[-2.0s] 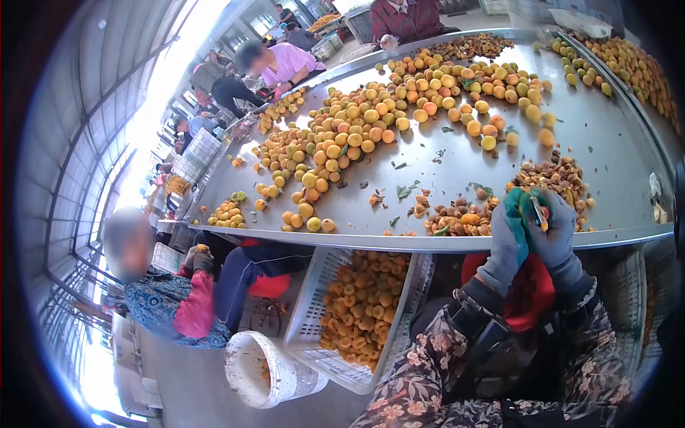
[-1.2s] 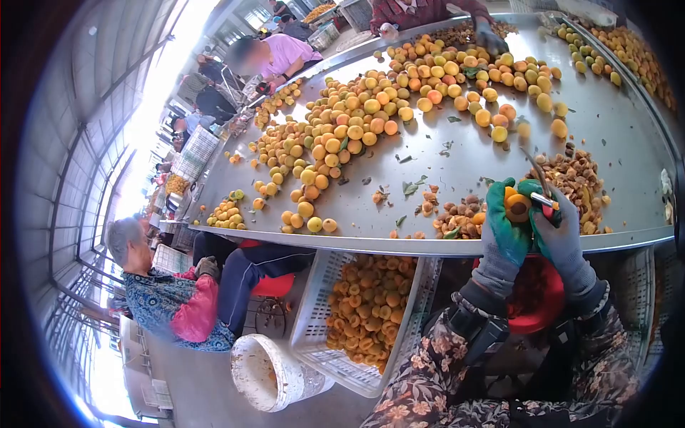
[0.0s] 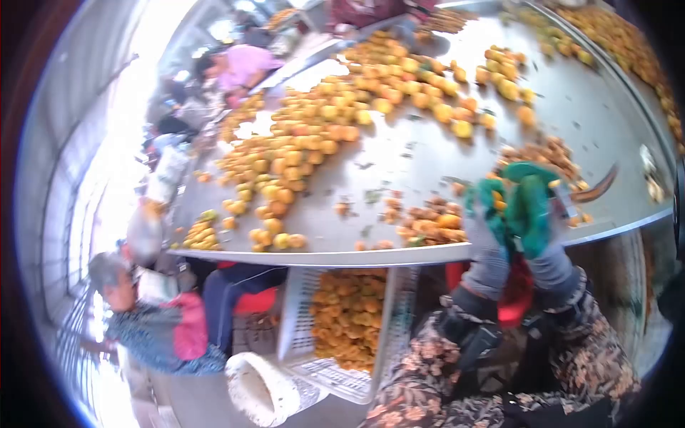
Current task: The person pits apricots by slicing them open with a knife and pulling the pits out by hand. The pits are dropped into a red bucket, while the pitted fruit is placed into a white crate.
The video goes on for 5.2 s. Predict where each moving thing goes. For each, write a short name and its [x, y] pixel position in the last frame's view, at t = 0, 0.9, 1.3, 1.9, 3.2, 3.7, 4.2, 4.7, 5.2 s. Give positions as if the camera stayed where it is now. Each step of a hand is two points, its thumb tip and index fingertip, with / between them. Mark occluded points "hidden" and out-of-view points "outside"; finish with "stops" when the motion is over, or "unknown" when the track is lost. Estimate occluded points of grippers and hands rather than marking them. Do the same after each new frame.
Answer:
red-handled curved knife: [573, 196] [523, 180] [509, 190] [548, 154] [571, 336] [595, 304] [626, 251] [630, 221] [623, 262]
split apricot: [499, 201] [497, 182] [488, 185] [417, 216] hidden hidden hidden hidden hidden
left hand: [479, 192]/[489, 188] [486, 176]/[482, 165] [482, 173]/[481, 172] [402, 194]/[404, 182] [503, 390]/[509, 371] [514, 337]/[505, 319] [516, 390]/[516, 388] [536, 374]/[532, 373] [515, 390]/[525, 387]
right hand: [541, 190]/[529, 164] [512, 188]/[513, 163] [503, 198]/[501, 174] [537, 167]/[537, 155] [547, 352]/[537, 347] [575, 321]/[556, 311] [615, 251]/[597, 248] [613, 236]/[600, 238] [605, 266]/[589, 269]

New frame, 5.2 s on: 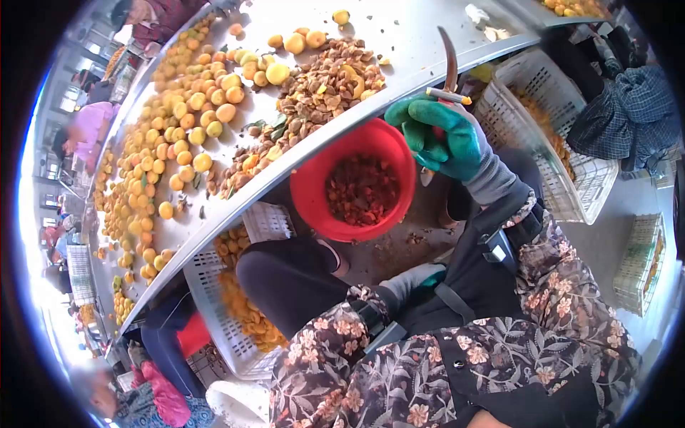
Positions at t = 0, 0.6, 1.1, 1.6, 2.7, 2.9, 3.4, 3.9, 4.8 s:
red-handled curved knife: [447, 94] [410, 59] [412, 36] stops
bunch of apricot pits and scraps: [321, 91] [321, 91] [321, 91] [307, 111] [335, 169] [343, 173] hidden hidden hidden
bunch of apricot pits and scraps: hidden hidden hidden hidden [308, 74] [308, 74] [310, 82] [294, 81] hidden
left hand: [440, 290]/[450, 281] [434, 244]/[434, 244] [198, 197]/[194, 178] [279, 114]/[258, 124] [321, 184]/[313, 167] [340, 185]/[340, 179] [275, 86]/[271, 81] [278, 69]/[292, 60] [227, 158]/[205, 159]
right hand: [416, 108]/[395, 123] [387, 73]/[364, 80] [409, 40]/[411, 36] [308, 76]/[328, 59] [337, 174]/[338, 155] [356, 173]/[360, 159] [328, 39]/[336, 43] [284, 57]/[282, 58] [357, 51]/[371, 35]

